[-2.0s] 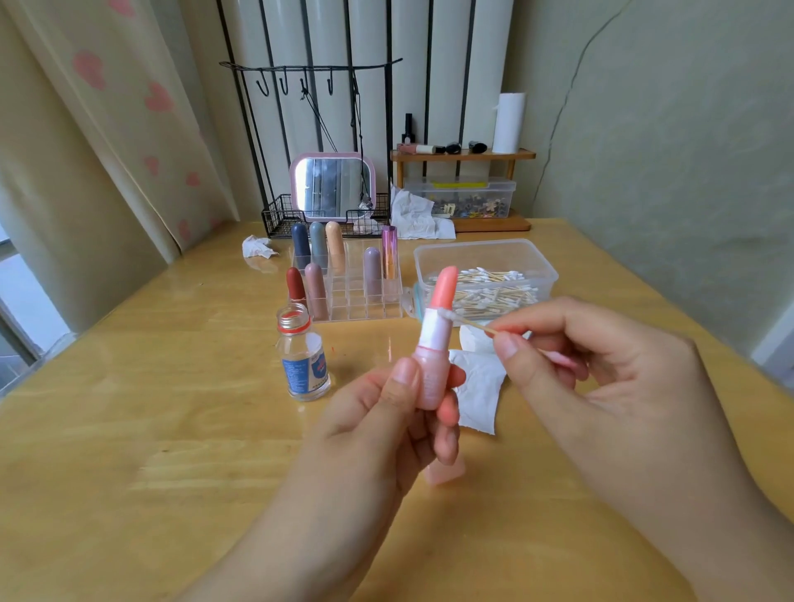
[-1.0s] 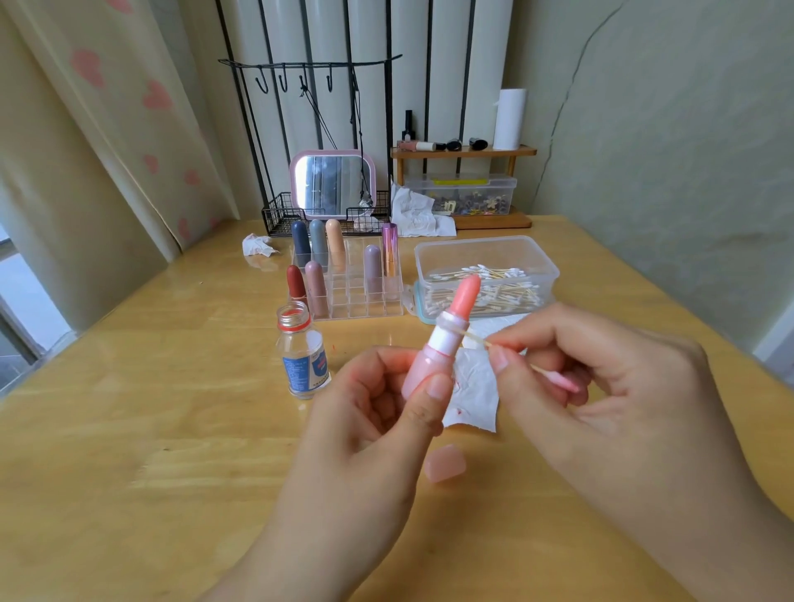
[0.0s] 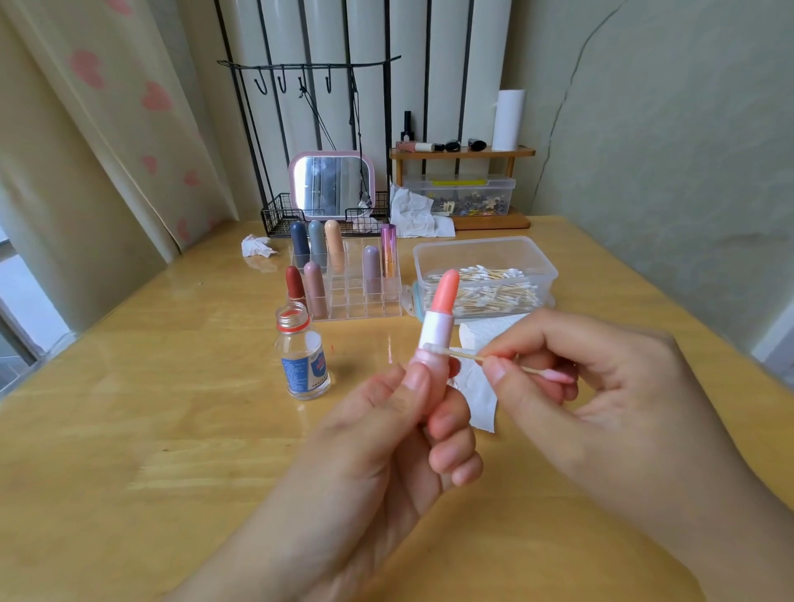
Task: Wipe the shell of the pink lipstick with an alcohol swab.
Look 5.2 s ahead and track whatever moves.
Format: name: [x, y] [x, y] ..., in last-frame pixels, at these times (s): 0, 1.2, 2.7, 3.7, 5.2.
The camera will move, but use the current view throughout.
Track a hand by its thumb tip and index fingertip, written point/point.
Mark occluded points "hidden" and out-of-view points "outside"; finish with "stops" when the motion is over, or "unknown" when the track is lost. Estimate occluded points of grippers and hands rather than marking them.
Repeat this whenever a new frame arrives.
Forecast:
left hand: [447, 365]/[470, 381] [451, 374]/[494, 378] [423, 351]/[462, 356] [451, 392]/[448, 383] [444, 383]/[461, 371]
right hand: [489, 369]/[489, 390] [490, 366]/[485, 389] [499, 365]/[494, 386] [471, 381]/[490, 412] [470, 381]/[487, 412]

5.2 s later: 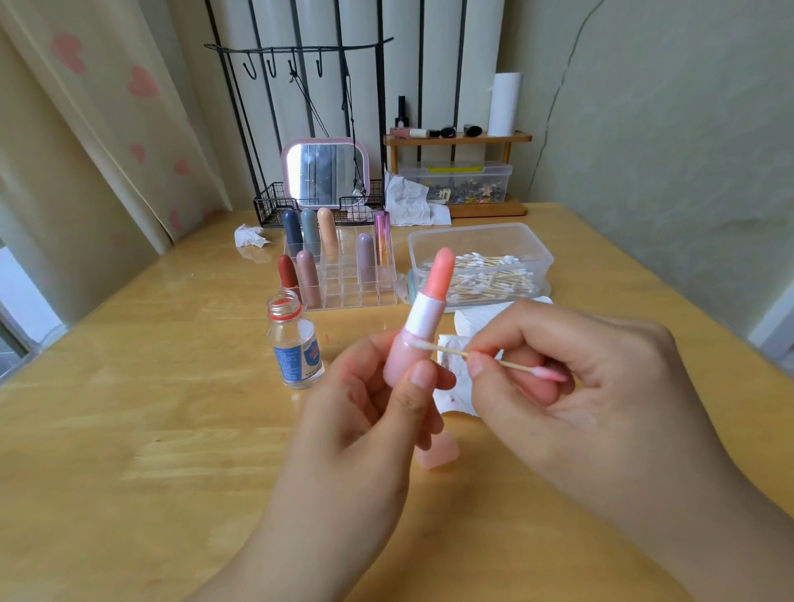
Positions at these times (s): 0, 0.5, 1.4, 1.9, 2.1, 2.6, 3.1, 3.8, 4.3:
pink lipstick: [421, 321] [428, 320] [426, 322] [419, 314] [420, 315] [402, 321] [418, 310] [422, 316] [415, 311]
pink-stained cotton swab: [489, 360] [509, 347] [508, 352] [511, 341] [498, 342] [491, 348] [507, 337] [506, 349] [507, 346]
left hand: [434, 367]/[453, 355] [426, 359]/[458, 360] [436, 369]/[443, 361] [424, 358]/[446, 362] [404, 353]/[466, 355] [452, 359]/[451, 362] [419, 347]/[461, 346] [428, 373]/[437, 353] [420, 362]/[437, 357]
right hand: [461, 365]/[478, 395] [494, 351]/[501, 379] [482, 359]/[503, 391] [498, 348]/[501, 371] [487, 351]/[485, 363] [480, 354]/[482, 370] [494, 344]/[493, 366] [494, 353]/[501, 380] [491, 354]/[495, 377]

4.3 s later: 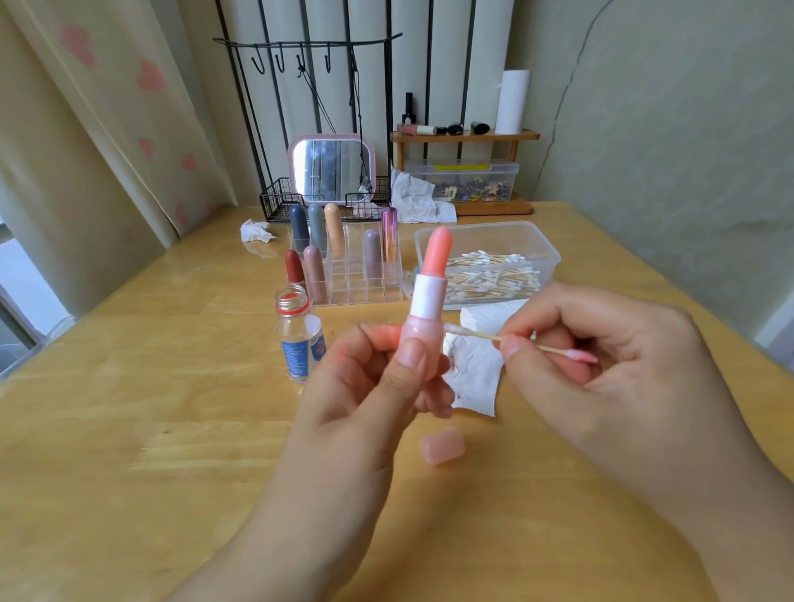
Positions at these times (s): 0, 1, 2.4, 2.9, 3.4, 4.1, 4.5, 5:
pink lipstick: [427, 307] [435, 307] [433, 308] [374, 348] [387, 367] [381, 341] stops
pink lipstick cap: [442, 447] [442, 447] [442, 447] [442, 447] [441, 436] [449, 402] [403, 360] [415, 375]
pink-stained cotton swab: [519, 343] [509, 339] [505, 339] [476, 398] [465, 410] [478, 381] [471, 359] [479, 361]
left hand: [432, 357]/[448, 353] [450, 353]/[467, 350] [439, 346]/[472, 351] [384, 362]/[390, 359] [397, 385]/[387, 376] [459, 384]/[437, 383] [401, 340]/[435, 358] [410, 345]/[445, 377]
right hand: [503, 350]/[506, 373] [498, 349]/[487, 360] [491, 347]/[488, 359] [471, 390]/[471, 405] [433, 444]/[437, 417] [435, 423]/[444, 403] [473, 354]/[483, 381] [478, 360]/[467, 370]

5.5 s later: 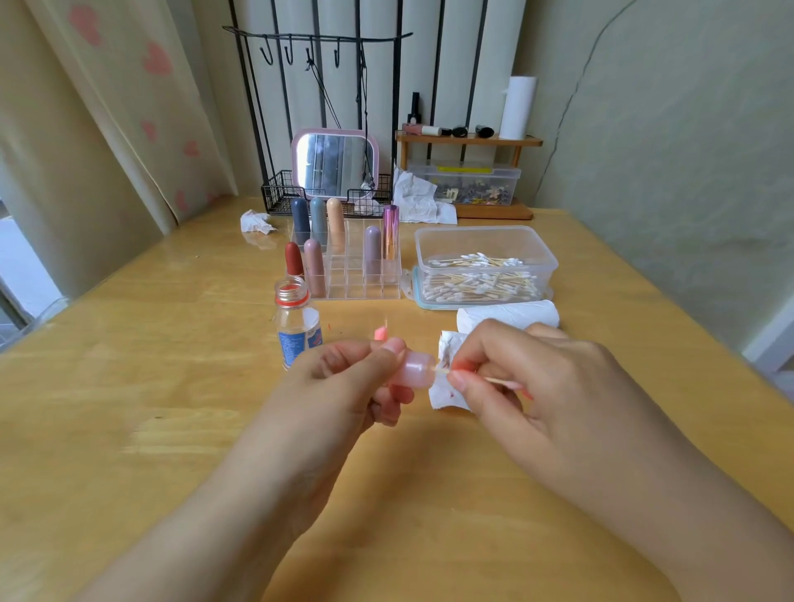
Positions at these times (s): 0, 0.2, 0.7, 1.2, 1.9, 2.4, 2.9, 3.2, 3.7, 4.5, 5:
pink lipstick: [381, 335] [381, 335] [381, 335] [381, 335] [378, 347] [407, 316] [400, 330] [399, 334] [302, 285] [296, 280] [347, 302]
pink lipstick cap: [414, 370] [411, 368] [416, 374] [330, 378] hidden hidden hidden hidden [318, 386] [366, 324] [383, 265]
pink-stained cotton swab: [479, 377] [463, 392] [475, 375] [435, 415] [438, 445] stops
left hand: [408, 344]/[441, 374] [404, 342]/[438, 376] [428, 354]/[438, 382] [349, 360]/[330, 365] [362, 363]/[345, 328] [416, 347]/[431, 373] [403, 311]/[443, 351] [404, 326]/[440, 368] [311, 281]/[342, 294] [305, 277]/[336, 290] [351, 313]/[367, 327]
right hand: [456, 381]/[464, 384] [447, 389]/[454, 400] [450, 378]/[456, 386] [417, 405]/[409, 395] [382, 349]/[383, 361] [411, 314]/[403, 342] [400, 321]/[391, 324] [403, 322]/[393, 324] [353, 398]/[325, 368] [348, 316]/[333, 292] [392, 261]/[395, 255]

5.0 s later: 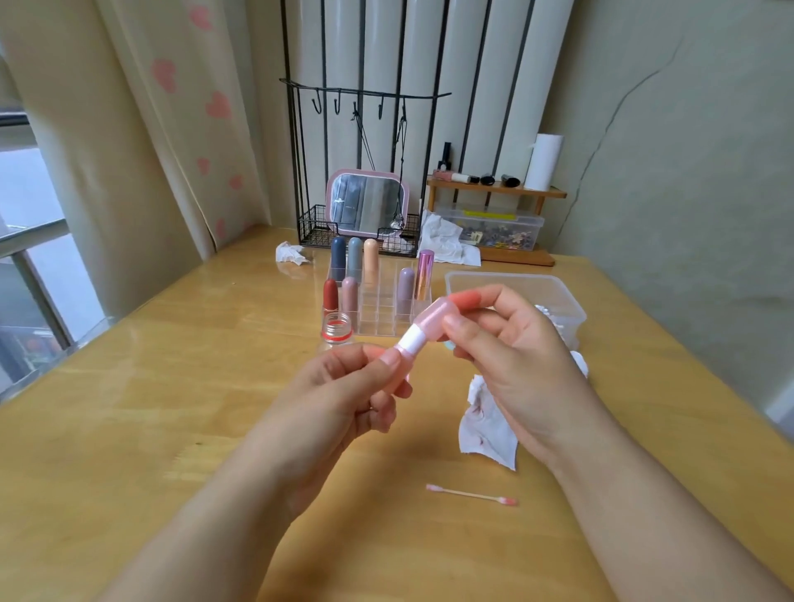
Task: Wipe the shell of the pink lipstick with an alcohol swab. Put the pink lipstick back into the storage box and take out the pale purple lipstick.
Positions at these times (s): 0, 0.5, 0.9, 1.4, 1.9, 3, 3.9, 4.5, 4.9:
pink lipstick: [404, 353] [413, 370] [412, 349] [395, 236] [387, 272] stops
pink lipstick cap: [435, 318] [433, 352] [428, 327] [399, 221] [387, 260] stops
pale purple lipstick: [349, 302] [349, 302] [349, 302] [349, 302] [349, 302] [392, 277] [467, 421] [411, 371] [421, 375]
pale purple lipstick cap: [349, 288] [349, 288] [349, 288] [349, 288] [349, 288] [399, 252] [512, 416] [450, 447] [471, 481]
left hand: [405, 362]/[418, 375] [423, 378]/[426, 378] [359, 335]/[346, 357] [315, 254]/[312, 257] [315, 267]/[316, 270] [324, 303]/[322, 304] [453, 436]/[459, 428] [404, 382]/[412, 382] [405, 387]/[430, 400]
right hand: [445, 315]/[446, 308] [421, 363]/[435, 344] [416, 341]/[431, 320] [401, 226]/[395, 220] [385, 258]/[395, 261] [399, 258]/[395, 257] [479, 411]/[477, 416] [424, 437]/[428, 436] [477, 403]/[470, 380]

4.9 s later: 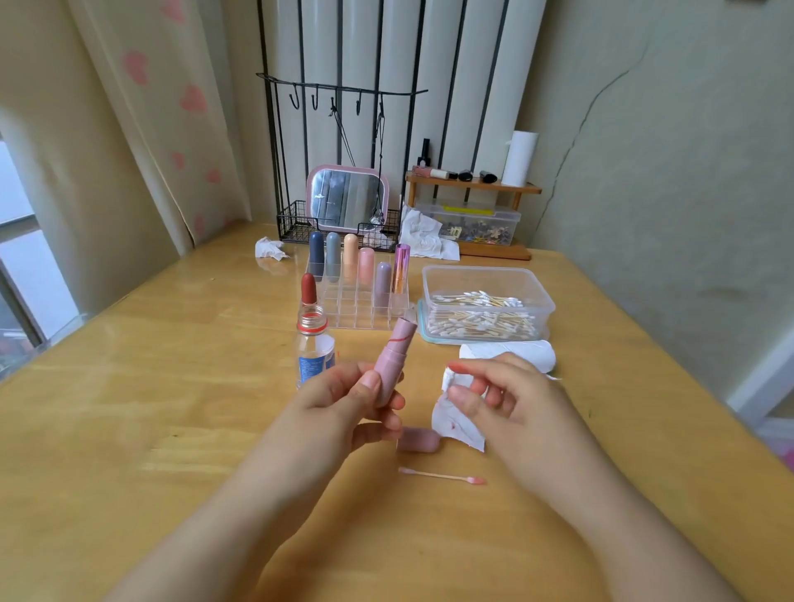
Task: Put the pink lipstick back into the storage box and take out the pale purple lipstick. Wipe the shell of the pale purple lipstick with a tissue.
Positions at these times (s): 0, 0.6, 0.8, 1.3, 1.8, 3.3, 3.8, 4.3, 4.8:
pale purple lipstick: [392, 362] [424, 382] [434, 389] [449, 391] [435, 392] [421, 357] [386, 357] [402, 351] [394, 351]
stained white tissue: [458, 413] [458, 413] [458, 413] [458, 413] [458, 413] [458, 413] [457, 408] [451, 386] [469, 402]
left hand: [376, 374]/[401, 387] [405, 390]/[446, 415] [419, 396]/[461, 423] [431, 392]/[464, 419] [466, 445]/[421, 420] [412, 383]/[431, 396] [390, 381]/[411, 384] [407, 374]/[418, 371] [392, 377]/[421, 380]
right hand: [445, 388]/[439, 367] [466, 368]/[434, 349] [473, 371]/[433, 345] [482, 369]/[453, 353] [464, 374]/[445, 364] [479, 353]/[474, 327] [470, 375]/[465, 348] [485, 369]/[492, 378] [462, 400]/[488, 367]

